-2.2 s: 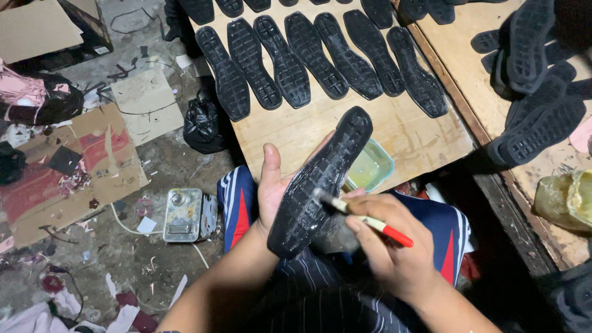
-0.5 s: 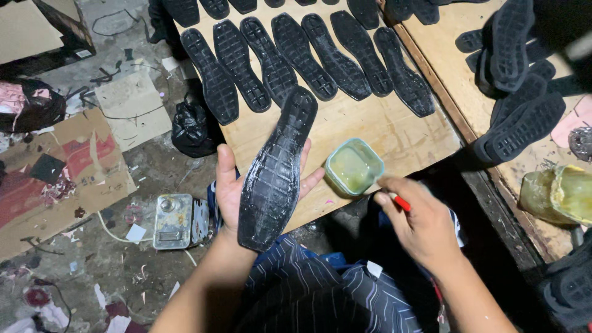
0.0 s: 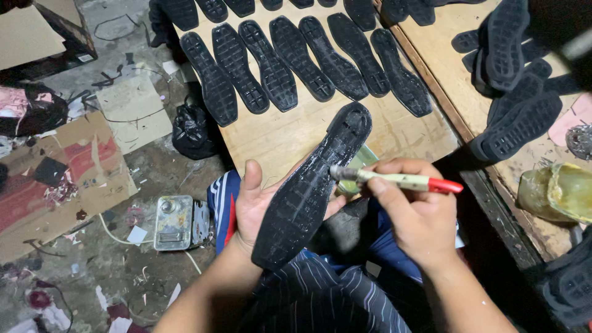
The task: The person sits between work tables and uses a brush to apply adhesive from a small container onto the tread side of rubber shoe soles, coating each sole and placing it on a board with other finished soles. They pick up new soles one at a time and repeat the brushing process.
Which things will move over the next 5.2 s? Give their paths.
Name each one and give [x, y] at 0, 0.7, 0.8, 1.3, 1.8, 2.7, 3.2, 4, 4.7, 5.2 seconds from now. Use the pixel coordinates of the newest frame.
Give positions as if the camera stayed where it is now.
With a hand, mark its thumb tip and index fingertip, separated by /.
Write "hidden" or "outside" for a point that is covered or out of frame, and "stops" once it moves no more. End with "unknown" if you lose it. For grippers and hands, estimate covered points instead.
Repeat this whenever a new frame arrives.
black rubber shoe sole: [310, 185] [301, 164] [304, 160] [305, 150] [324, 161] [299, 206] [284, 229] [273, 226] [282, 231] [299, 186]
brush with red-tipped white handle: [396, 180] [359, 254] [356, 237] [325, 276] [314, 252] [346, 232] [394, 175] [406, 205] [452, 159] [331, 231]
left hand: [245, 162]/[329, 154] [238, 137]/[314, 124] [242, 132]/[316, 117] [247, 126]/[312, 106] [265, 135]/[329, 121] [240, 158]/[324, 152] [232, 183]/[319, 181] [215, 183]/[304, 179] [229, 185]/[314, 185] [250, 142]/[317, 131]
right hand: [376, 188]/[380, 174] [341, 259]/[343, 243] [350, 237]/[355, 222] [323, 270]/[329, 256] [321, 258]/[315, 246] [338, 231]/[339, 212] [371, 185]/[373, 170] [379, 219]/[381, 210] [400, 179]/[407, 167] [317, 236]/[315, 219]

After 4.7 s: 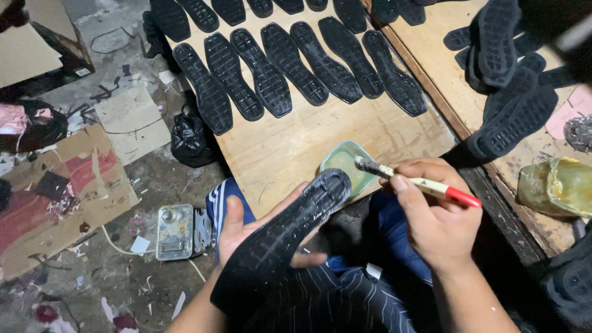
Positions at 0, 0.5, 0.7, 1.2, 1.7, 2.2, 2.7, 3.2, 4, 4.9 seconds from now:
black rubber shoe sole: [280, 239] [295, 193] [295, 180] [278, 206] [278, 218] [303, 248] [322, 236] [472, 42] [430, 66] [429, 66]
brush with red-tipped white handle: [418, 183] [329, 241] [315, 278] [383, 182] [374, 176] stops
left hand: [226, 195]/[310, 191] [246, 151]/[312, 137] [242, 138]/[308, 121] [233, 166]/[299, 156] [228, 174]/[301, 168] [257, 185]/[338, 209] [228, 172]/[296, 181] [224, 192]/[230, 183] [229, 193]/[231, 184] [235, 184]/[230, 176]
right hand: [396, 183]/[402, 169] [315, 243]/[312, 226] [316, 257]/[313, 240] [379, 179]/[389, 165] [385, 171]/[391, 161] [373, 231]/[369, 168] [397, 253]/[392, 208] [476, 63]/[536, 13] [438, 107]/[478, 80] [424, 192]/[432, 189]

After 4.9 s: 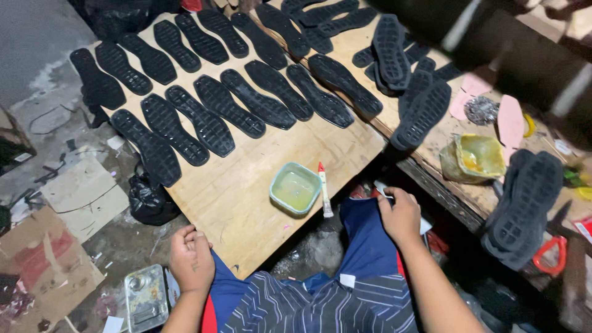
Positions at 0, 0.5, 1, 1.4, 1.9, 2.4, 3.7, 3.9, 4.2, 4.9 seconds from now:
small stack of black soles: [422, 115] [422, 115] [422, 115] [422, 115] [422, 111] [422, 113] [261, 220] [265, 221] [289, 212] [276, 224]
black rubber shoe sole: hidden hidden hidden hidden hidden hidden [205, 216] [210, 217] [209, 216] [215, 222]
left hand: [200, 232]/[194, 226] [193, 233]/[186, 227] [188, 235]/[182, 227] [179, 237]/[171, 233] [181, 236]/[173, 231] [186, 237]/[178, 231] [256, 238]/[265, 214] [259, 238]/[267, 214] [260, 240]/[271, 218] [263, 244]/[272, 220]
right hand: [379, 193]/[385, 188] [385, 193]/[388, 193] [379, 195]/[382, 195] [376, 189]/[388, 179] [405, 117]/[397, 126] [410, 108]/[412, 113] [302, 254]/[294, 235] [303, 252]/[295, 233] [327, 234]/[321, 213] [302, 252]/[294, 229]

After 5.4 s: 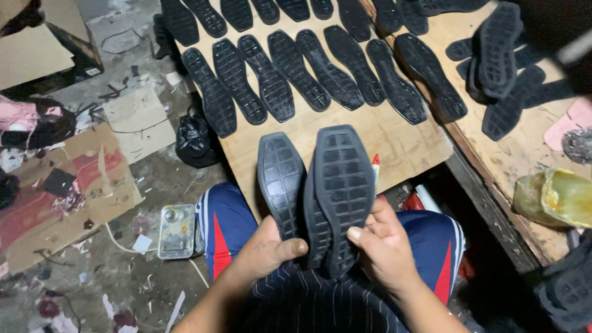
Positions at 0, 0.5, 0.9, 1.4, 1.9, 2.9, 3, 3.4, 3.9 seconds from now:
small stack of black soles: [340, 199] outside outside outside outside outside outside [553, 217] [338, 217]
black rubber shoe sole: [282, 192] [284, 196] [286, 181] [283, 178] [282, 178] [278, 177] [277, 174] [277, 174] hidden
thick stack of black soles: [568, 287] [568, 287] [568, 287] [581, 262] [584, 259] outside outside [550, 227] [326, 211]
left hand: [307, 242]/[319, 208] [276, 197]/[274, 181] [267, 189]/[269, 181] [259, 193]/[260, 180] [259, 193]/[259, 181] [257, 194]/[245, 178] [255, 193]/[240, 177] [297, 218]/[299, 187] [331, 226]/[341, 177]
right hand: [349, 232]/[348, 206] [382, 211]/[384, 193] [590, 265]/outside [565, 261]/outside [563, 249]/outside outside outside [491, 261]/[554, 231] [350, 254]/[357, 212]

